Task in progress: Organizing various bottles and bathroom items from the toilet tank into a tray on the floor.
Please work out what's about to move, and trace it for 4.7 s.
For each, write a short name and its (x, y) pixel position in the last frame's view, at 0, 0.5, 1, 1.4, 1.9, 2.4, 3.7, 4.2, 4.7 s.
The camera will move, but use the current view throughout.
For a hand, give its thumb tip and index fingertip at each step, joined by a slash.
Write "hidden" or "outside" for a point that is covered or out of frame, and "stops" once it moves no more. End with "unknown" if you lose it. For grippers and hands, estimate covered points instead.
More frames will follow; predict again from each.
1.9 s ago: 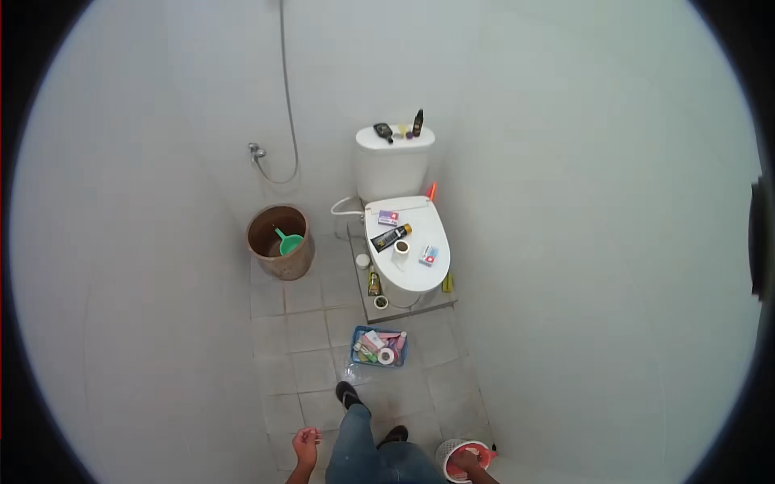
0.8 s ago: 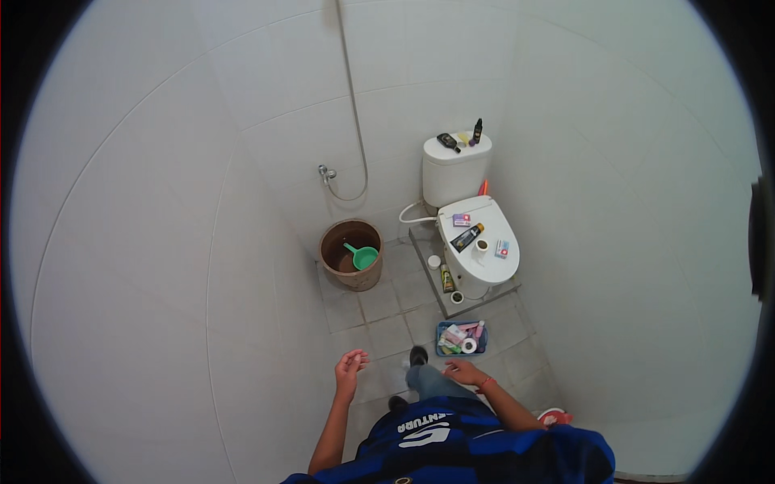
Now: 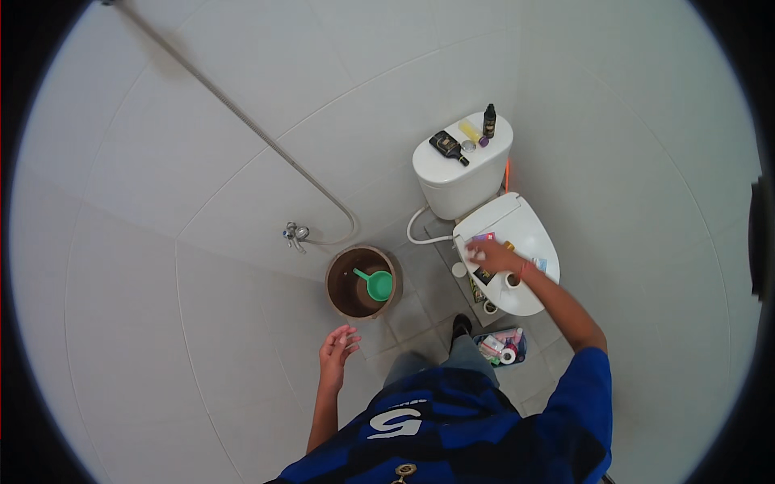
flat black Natur bottle: (447, 145) (439, 148) (412, 164) (425, 199) (442, 236) (433, 271) (440, 394) (487, 378) (511, 342)
left hand: (344, 338)/(348, 329) (356, 236)/(364, 232) (384, 172)/(392, 171) (418, 221)/(429, 205) (432, 255)/(430, 229) (424, 286)/(423, 258) (441, 379)/(450, 363) (486, 381)/(480, 362) (506, 353)/(500, 353)
right hand: (468, 260)/(467, 248) (455, 174)/(464, 161) (440, 175)/(447, 174) (454, 191)/(458, 185) (448, 245)/(457, 222) (439, 278)/(451, 248) (430, 421)/(439, 412) (481, 396)/(479, 393) (506, 347)/(505, 350)

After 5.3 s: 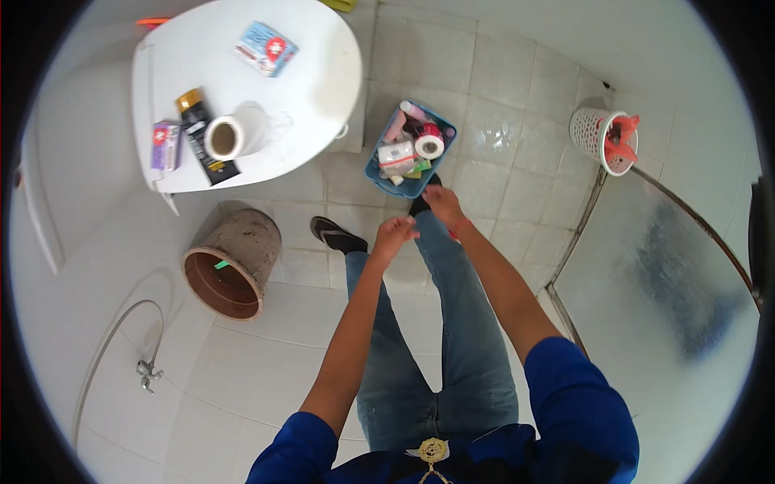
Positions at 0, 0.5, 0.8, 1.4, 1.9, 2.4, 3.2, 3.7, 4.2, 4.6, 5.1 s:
yellowish bottle with purple cap: hidden hidden hidden hidden hidden hidden hidden outside outside outside (500, 299)
left hand: (408, 215)/(413, 218) (335, 303)/(339, 297) (247, 337)/(257, 325) (149, 353)/(147, 333) (93, 339)/(93, 317) (74, 321)/(74, 300) (63, 391)/(52, 364) (154, 466)/(122, 444) outside outside (467, 273)/(454, 246)
right hand: (424, 193)/(427, 190) (434, 315)/(433, 310) (349, 368)/(358, 359) (195, 348)/(189, 326) unknown

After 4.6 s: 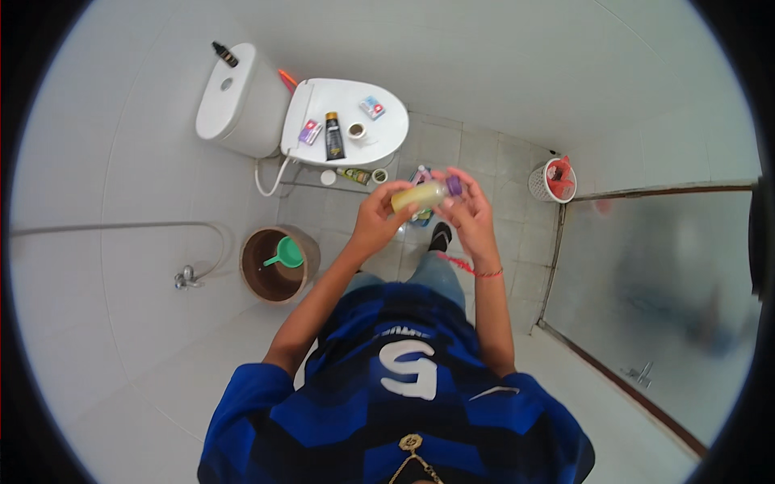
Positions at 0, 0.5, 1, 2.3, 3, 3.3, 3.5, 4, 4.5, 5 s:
yellowish bottle with purple cap: (424, 195) (471, 195) (436, 190) hidden hidden hidden hidden hidden hidden hidden
left hand: (412, 210)/(409, 188) (455, 200)/(449, 197) (432, 199)/(429, 200) (395, 222)/(397, 227) (385, 227)/(388, 231) (372, 248)/(378, 251) (348, 268)/(353, 272) (286, 254)/(288, 255) (243, 155)/(250, 151) (213, 117)/(215, 113)
right hand: (448, 200)/(450, 171) (472, 209)/(477, 206) (434, 200)/(441, 201) (409, 222)/(412, 210) (415, 238)/(419, 232) (417, 246)/(420, 241) (402, 253)/(404, 247) (337, 225)/(337, 215) (273, 144)/(275, 128) (228, 68)/(224, 41)

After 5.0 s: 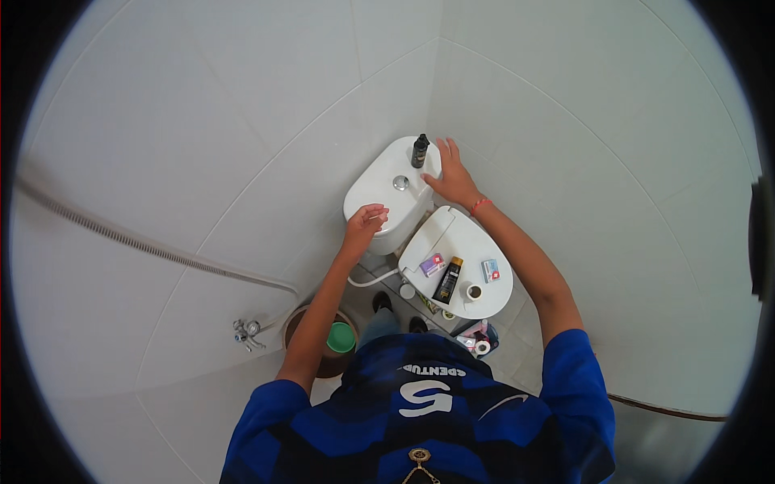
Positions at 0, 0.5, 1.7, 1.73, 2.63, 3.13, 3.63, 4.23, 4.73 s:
slim black spray bottle: (419, 151) (420, 154) (486, 308) (488, 319) (501, 385) (506, 380) (491, 343) hidden hidden
left hand: (384, 215)/(383, 207) (403, 185)/(402, 174) (465, 339)/(469, 300) (468, 347)/(472, 308) (486, 366)/(493, 365) (509, 372)/(508, 374) (495, 348)/(489, 348) (495, 353)/(493, 356) (469, 381)/(467, 385)
right hand: (427, 175)/(439, 140) (422, 152)/(425, 143) (507, 287)/(497, 290) (511, 297)/(501, 299) (507, 406)/(507, 399) (505, 394)/(505, 398) (487, 352)/(486, 357) (487, 357)/(484, 358) (494, 382)/(489, 384)

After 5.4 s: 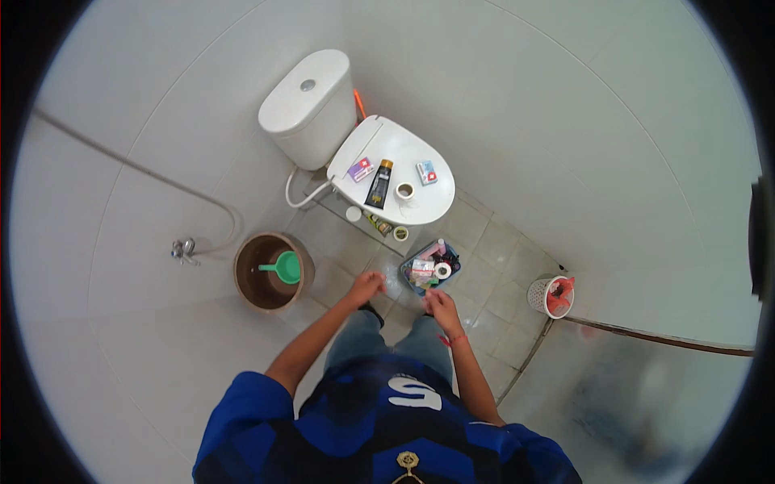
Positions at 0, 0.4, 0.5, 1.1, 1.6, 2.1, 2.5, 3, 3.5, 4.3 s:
purple soap box: (360, 169) (360, 169) (360, 169) (360, 169) (370, 176) (347, 166) (360, 193) (399, 247) (387, 289) (441, 304)
left hand: (384, 275)/(385, 279) (363, 255)/(366, 257) (363, 251)/(366, 252) (341, 183)/(344, 187) (334, 176)/(337, 184) (325, 169)/(332, 178) (350, 190)/(355, 190) (395, 255)/(397, 244) (378, 280)/(381, 272) (424, 305)/(422, 300)
right hand: (429, 295)/(426, 293) (406, 267)/(407, 262) (403, 259)/(405, 253) (360, 190)/(373, 188) (357, 182)/(376, 186) (350, 181)/(365, 173) (369, 211)/(377, 183) (404, 255)/(412, 233) (396, 294)/(403, 280) (450, 306)/(448, 301)

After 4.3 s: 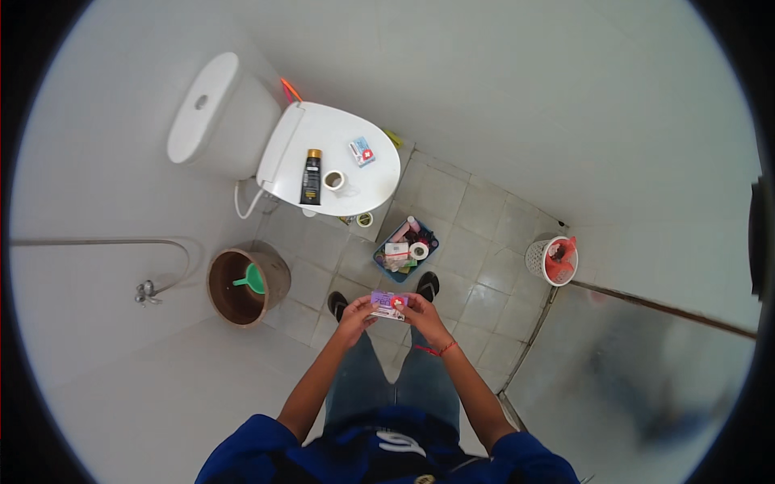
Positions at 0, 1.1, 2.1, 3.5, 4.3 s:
purple soap box: (389, 305) (400, 274) (398, 262) stops
light blue soap box: (361, 151) (361, 151) (361, 151) (377, 267) (408, 264)
left hand: (375, 304)/(375, 297) (400, 277)/(401, 272) (372, 275)/(374, 275) (372, 271)/(374, 273) (403, 268)/(402, 270)
right hand: (401, 304)/(400, 296) (401, 277)/(409, 276) (399, 255)/(397, 252) (379, 283)/(392, 269) (416, 271)/(420, 266)

